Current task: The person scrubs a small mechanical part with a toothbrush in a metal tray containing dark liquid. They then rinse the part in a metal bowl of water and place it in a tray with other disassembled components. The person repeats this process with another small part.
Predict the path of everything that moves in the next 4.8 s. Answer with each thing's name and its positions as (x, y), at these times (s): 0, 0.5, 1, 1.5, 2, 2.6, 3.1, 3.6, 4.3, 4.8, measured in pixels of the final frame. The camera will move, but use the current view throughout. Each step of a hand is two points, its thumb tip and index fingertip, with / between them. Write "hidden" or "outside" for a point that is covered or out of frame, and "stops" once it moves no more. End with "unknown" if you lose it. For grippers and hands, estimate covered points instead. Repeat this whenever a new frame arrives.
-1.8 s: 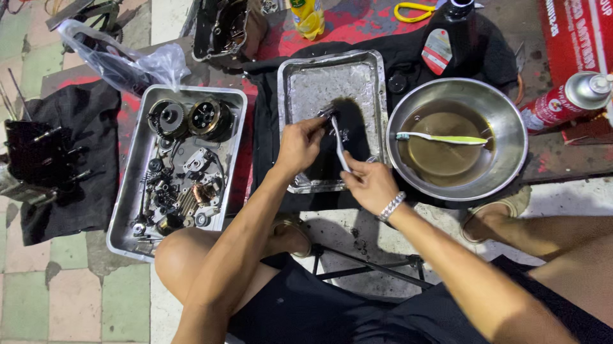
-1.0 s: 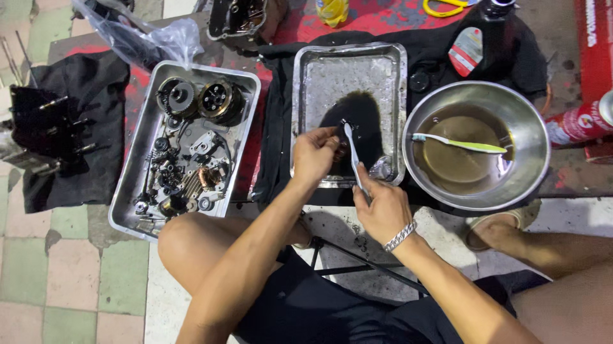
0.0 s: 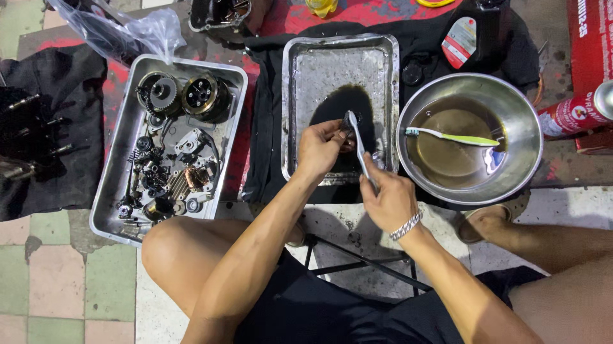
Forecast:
white toothbrush: (360, 146) (360, 149) (361, 151) (367, 148) (369, 148) (368, 144) (364, 153) (366, 150) (373, 142) (365, 147)
small dark metal part with round end: (347, 128) (348, 130) (348, 127) (356, 127) (362, 130) (358, 128) (349, 120) (351, 124) (337, 134) (340, 123)
left hand: (343, 132)/(347, 124) (345, 134)/(348, 124) (343, 130)/(348, 122) (353, 138)/(350, 127) (359, 143)/(355, 129) (356, 142)/(352, 130) (343, 131)/(347, 119) (339, 134)/(345, 122) (325, 139)/(334, 127) (328, 127)/(336, 113)
right hand: (364, 180)/(365, 155) (363, 182)/(366, 157) (362, 182)/(364, 155) (364, 178)/(371, 155) (367, 175)/(372, 155) (367, 176)/(371, 151) (362, 180)/(367, 156) (375, 174)/(368, 159) (402, 158)/(384, 146) (379, 176)/(376, 159)

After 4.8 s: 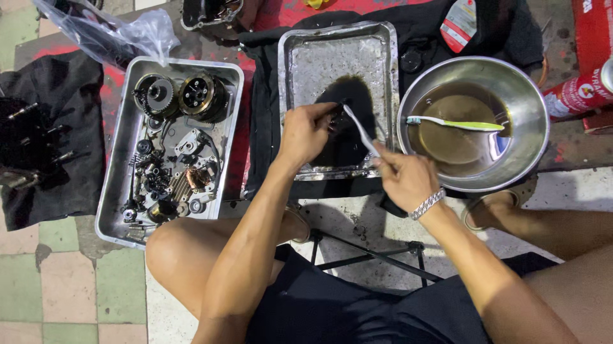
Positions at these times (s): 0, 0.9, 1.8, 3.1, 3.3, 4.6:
white toothbrush: (365, 136) (360, 140) (361, 140) (351, 150) (359, 135) (362, 143)
left hand: (326, 118)/(333, 103) (337, 129)/(338, 120) (334, 129)/(336, 119) (337, 128)/(344, 119) (338, 127)/(342, 118) (335, 124)/(339, 114)
right hand: (381, 164)/(377, 148) (359, 168)/(366, 150) (362, 166)/(367, 147) (352, 175)/(353, 151) (361, 168)/(363, 147) (368, 168)/(367, 148)

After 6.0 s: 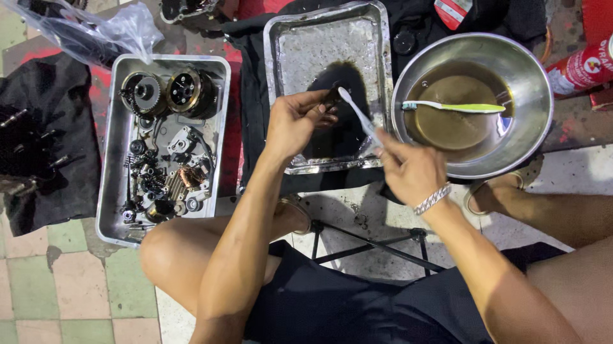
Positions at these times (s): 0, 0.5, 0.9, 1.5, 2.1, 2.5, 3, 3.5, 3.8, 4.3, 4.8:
white toothbrush: (365, 121) (358, 132) (365, 122) (368, 125) (357, 134) (361, 130) (357, 144) (369, 126) (374, 121) (365, 134) (361, 135)
small dark metal part with round end: (333, 99) (341, 102) (348, 104) (354, 105) (343, 95) (351, 99) (350, 97) (353, 99) (353, 99) (354, 96) (353, 89)
left hand: (324, 105)/(332, 92) (333, 113)/(337, 102) (339, 117)/(343, 105) (347, 121)/(348, 107) (337, 109)/(339, 97) (343, 119)/(342, 100) (343, 116)/(343, 98) (348, 117)/(347, 98) (346, 118)/(345, 97) (346, 115)/(350, 96) (343, 111)/(344, 91)
right hand: (379, 152)/(379, 133) (361, 162)/(366, 138) (365, 156)/(370, 133) (365, 149)/(373, 132) (358, 166)/(364, 143) (367, 163)/(371, 139) (364, 174)/(365, 149) (375, 158)/(378, 136) (380, 152)/(383, 131) (372, 167)/(374, 141) (371, 168)/(370, 144)

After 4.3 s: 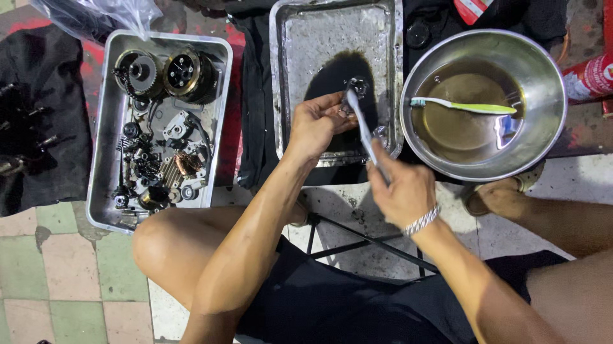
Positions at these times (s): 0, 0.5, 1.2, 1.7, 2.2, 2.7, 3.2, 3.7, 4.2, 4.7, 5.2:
white toothbrush: (365, 133) (361, 134) (361, 136) (370, 131) (376, 121) (366, 129) (363, 134) (391, 131) (405, 117) (381, 100) (384, 89)
small dark metal part with round end: (354, 93) (353, 85) (322, 82) (334, 87) (352, 103) (348, 106) (350, 108) (346, 108) (324, 97) (349, 114) (356, 116)
left hand: (346, 112)/(350, 93) (342, 108)/(345, 87) (321, 87)/(323, 95) (332, 94)/(325, 79) (348, 111)/(341, 98) (350, 113)/(341, 102) (353, 117)/(343, 104) (344, 117)/(352, 95) (325, 108)/(324, 103) (339, 127)/(341, 118) (328, 108)/(327, 101)
right hand: (371, 167)/(374, 141) (369, 169)/(370, 143) (369, 167)/(372, 140) (377, 165)/(381, 139) (377, 157)/(385, 133) (367, 164)/(375, 140) (363, 169)/(370, 146) (410, 154)/(402, 138) (414, 138)/(419, 123) (368, 124)/(365, 131) (374, 125)/(374, 125)

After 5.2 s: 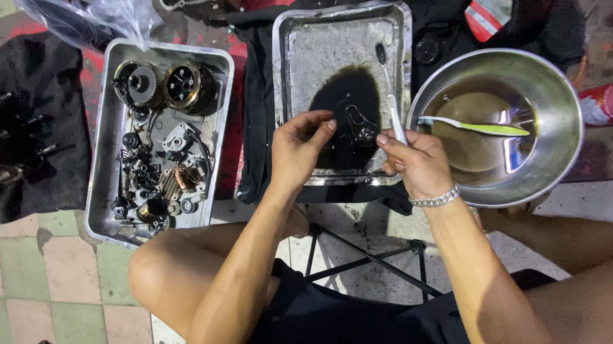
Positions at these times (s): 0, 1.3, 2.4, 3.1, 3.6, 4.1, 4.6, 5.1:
white toothbrush: (393, 103) (379, 166) (376, 151) (379, 155) (376, 170) (373, 150) (364, 154) (356, 159)
small dark metal part with round end: (362, 130) (346, 145) (357, 142) (361, 128) (363, 130) (364, 137) (366, 131) (394, 128)
left hand: (334, 123)/(333, 114) (331, 146)/(334, 153) (350, 146)/(357, 140) (366, 148)/(366, 138) (369, 150)/(367, 136) (361, 148)/(360, 136) (360, 143)/(363, 138) (363, 149)/(364, 136)
right hand: (381, 140)/(381, 140) (394, 194)/(393, 169) (394, 180)/(382, 148) (383, 183)/(386, 150) (377, 199)/(380, 159) (381, 178)/(380, 144) (373, 183)/(365, 144) (401, 135)/(393, 134)

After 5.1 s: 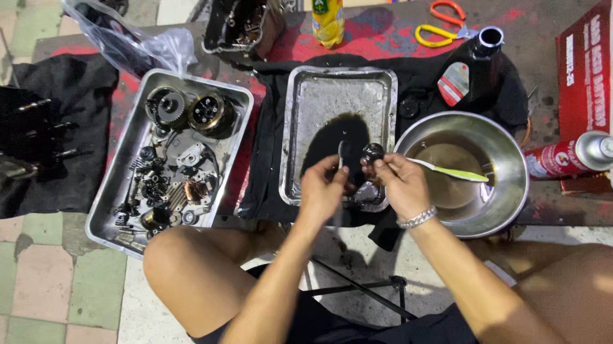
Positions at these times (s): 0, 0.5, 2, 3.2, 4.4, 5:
white toothbrush: (340, 178) (339, 150) (342, 158) stops
small dark metal part with round end: (372, 156) (369, 159) (365, 172) (367, 169) (377, 154) (374, 155)
left hand: (346, 169)/(348, 160) (346, 155)/(353, 133) (348, 163)/(359, 142) stops
right hand: (377, 162)/(371, 161) (380, 164)/(371, 161) (372, 171)/(365, 168) (377, 169)/(370, 164) (386, 153)/(377, 155) (383, 154)/(373, 155)

